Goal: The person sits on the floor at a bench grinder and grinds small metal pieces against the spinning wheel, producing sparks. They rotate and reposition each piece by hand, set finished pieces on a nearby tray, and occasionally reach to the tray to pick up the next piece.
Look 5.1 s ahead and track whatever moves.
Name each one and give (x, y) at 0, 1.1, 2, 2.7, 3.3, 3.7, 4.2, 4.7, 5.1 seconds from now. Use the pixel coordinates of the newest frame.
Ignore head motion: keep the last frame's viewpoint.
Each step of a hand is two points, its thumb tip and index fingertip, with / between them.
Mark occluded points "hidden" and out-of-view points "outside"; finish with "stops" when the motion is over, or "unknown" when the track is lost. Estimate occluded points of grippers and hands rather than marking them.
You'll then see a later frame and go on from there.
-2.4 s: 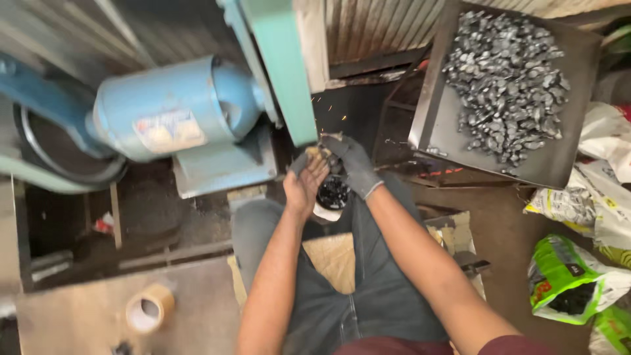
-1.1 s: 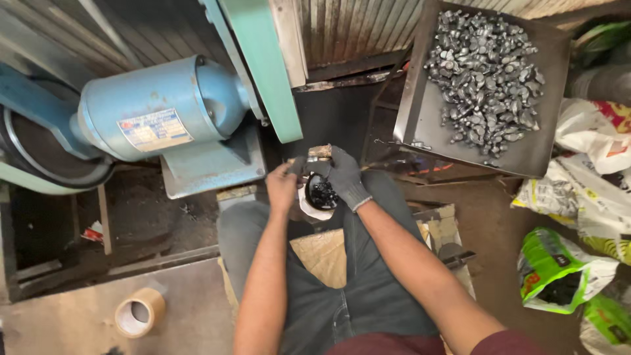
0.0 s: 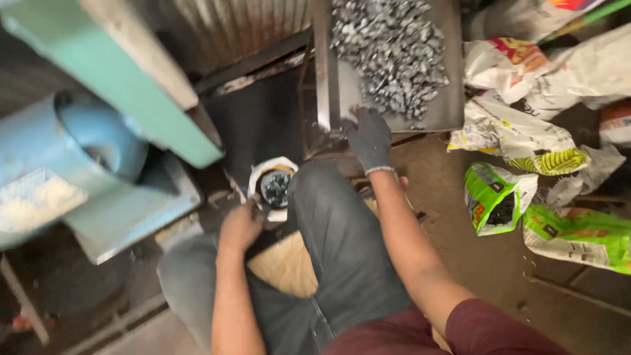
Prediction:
small shiny metal piece: hidden (254, 186) (231, 164) (238, 155) (232, 167) (230, 161) (237, 158) (241, 161) hidden
left hand: (268, 215)/(260, 196) (257, 183)/(240, 173) (232, 183)/(225, 170) (223, 175)/(233, 156) (226, 185)/(220, 173) (224, 177)/(218, 168) (230, 172)/(233, 163) (228, 187)/(231, 177) (278, 207)/(274, 188)
right hand: (345, 124)/(354, 112) (266, 193)/(267, 186) (239, 179)/(241, 171) (235, 140)/(232, 144) (238, 175)/(237, 165) (234, 169)/(231, 166) (243, 152)/(241, 148) (263, 144)/(262, 132) (365, 83)/(369, 76)

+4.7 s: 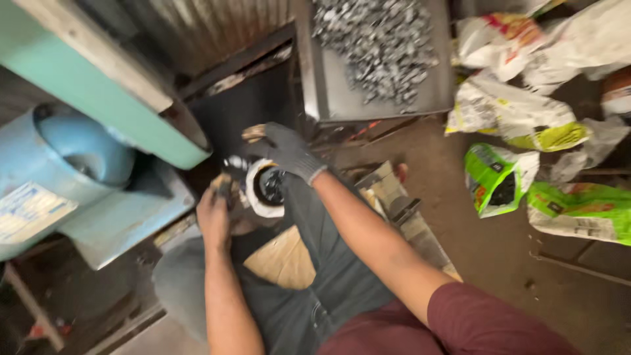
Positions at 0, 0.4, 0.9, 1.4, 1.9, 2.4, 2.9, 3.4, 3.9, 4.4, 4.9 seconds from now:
small shiny metal piece: hidden hidden hidden (253, 177) (225, 177) (222, 161) (229, 173) (229, 163) (222, 157) (224, 163) (226, 154)
left hand: (223, 189)/(226, 178) (274, 204)/(269, 186) (276, 214)/(270, 204) (255, 191)/(243, 166) (219, 184)/(217, 178) (222, 180)/(222, 165) (225, 182)/(223, 174) (225, 182)/(221, 167) (215, 183)/(207, 173) (215, 177)/(210, 170) (208, 174)/(224, 160)
right hand: (253, 143)/(251, 131) (353, 74)/(356, 66) (330, 93)/(329, 79) (266, 186)/(261, 170) (232, 187)/(232, 182) (220, 170)/(218, 166) (236, 169)/(233, 165) (237, 169)/(229, 156) (225, 174)/(222, 163) (223, 172)/(218, 159) (221, 140)/(221, 142)

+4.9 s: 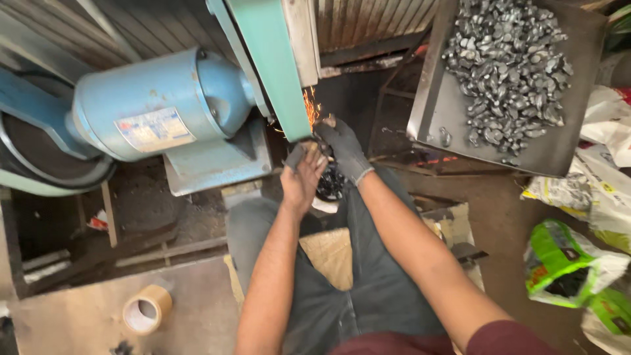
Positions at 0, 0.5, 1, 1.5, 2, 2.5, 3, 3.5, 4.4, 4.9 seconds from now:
small shiny metal piece: (445, 136) (396, 152) (342, 169) (307, 163) (311, 143) (313, 164) (313, 143) (309, 147) (314, 151) (310, 144)
left hand: (295, 151)/(311, 144) (316, 172)/(317, 166) (323, 177)/(325, 158) (294, 164)/(287, 152) (298, 157)/(303, 146) (302, 161)/(301, 162) (303, 162)/(305, 147) (295, 163)/(293, 151) (299, 158)/(304, 149) (291, 164)/(298, 154)
right hand: (317, 125)/(315, 126) (429, 131)/(446, 125) (343, 166)/(333, 152) (307, 175)/(309, 175) (304, 150)/(304, 148) (320, 156)/(317, 151) (325, 149)/(321, 141) (312, 158)/(313, 151) (322, 144)/(321, 140) (329, 143)/(328, 132)

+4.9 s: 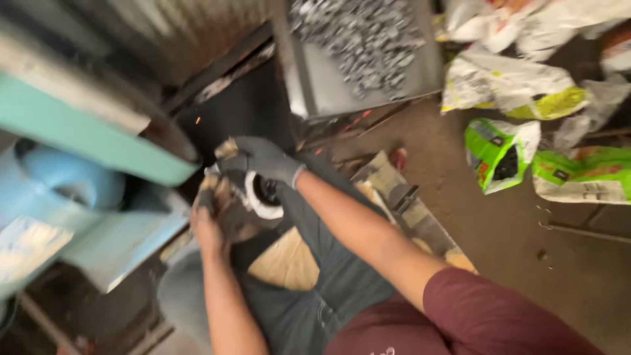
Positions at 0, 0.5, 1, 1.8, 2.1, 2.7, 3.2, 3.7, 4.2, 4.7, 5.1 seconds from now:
small shiny metal piece: hidden hidden (253, 185) (218, 168) (229, 175) (230, 180) (220, 169) (235, 179) (214, 173) (218, 172) (218, 161)
left hand: (208, 197)/(213, 183) (277, 201)/(269, 187) (245, 198)/(234, 179) (216, 192)/(215, 172) (225, 194)/(216, 185) (220, 190)/(221, 185) (210, 193)/(213, 174) (227, 189)/(221, 184) (211, 196)/(201, 181) (210, 181)/(211, 177) (212, 184)/(222, 166)
right hand: (229, 160)/(224, 150) (346, 91)/(350, 80) (253, 196)/(248, 178) (217, 172)/(222, 177) (233, 187)/(232, 170) (228, 193)/(227, 171) (224, 163)/(219, 163) (237, 185)/(230, 170) (218, 180)/(214, 170) (217, 176)/(211, 166) (218, 149)/(217, 150)

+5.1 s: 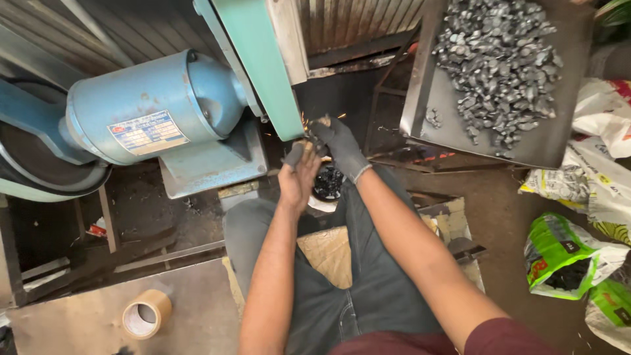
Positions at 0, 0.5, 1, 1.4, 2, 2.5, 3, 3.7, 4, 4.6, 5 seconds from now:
small shiny metal piece: (433, 118) (433, 118) (372, 152) (321, 180) (322, 165) (308, 144) (316, 157) (312, 157) (308, 158) (304, 143) (310, 142)
left hand: (295, 154)/(308, 143) (308, 176)/(309, 160) (347, 187)/(341, 181) (327, 156)/(334, 148) (308, 176)/(297, 147) (296, 159)/(300, 145) (304, 164)/(305, 165) (299, 165)/(297, 152) (293, 169)/(292, 157) (293, 158)/(290, 146) (298, 159)/(298, 142)
right hand: (317, 128)/(313, 128) (376, 124)/(379, 117) (442, 112)/(461, 100) (330, 186)/(328, 172) (323, 183)/(322, 178) (302, 147)/(302, 149) (318, 160)/(314, 146) (317, 164)/(315, 149) (311, 164)/(314, 161) (306, 150)/(307, 142) (317, 135)/(315, 131)

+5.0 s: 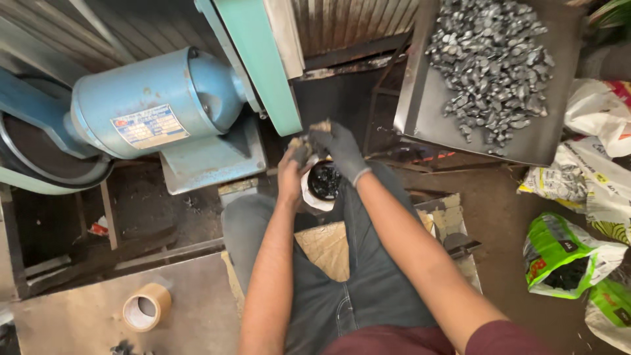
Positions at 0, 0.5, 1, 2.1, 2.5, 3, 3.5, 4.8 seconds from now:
small shiny metal piece: hidden hidden hidden (308, 166) (295, 147) (309, 154) (306, 141) (302, 137)
left hand: (296, 158)/(297, 141) (296, 166)/(301, 161) (327, 188)/(327, 172) (304, 172)/(289, 154) (285, 164)/(294, 155) (300, 169)/(298, 158) (290, 159)/(299, 143) (286, 148)/(283, 138)
right hand: (315, 133)/(313, 130) (348, 127)/(350, 117) (437, 104)/(447, 96) (313, 192)/(307, 184) (298, 159)/(300, 163) (312, 165)/(318, 149) (313, 133)/(308, 135) (303, 145)/(300, 132)

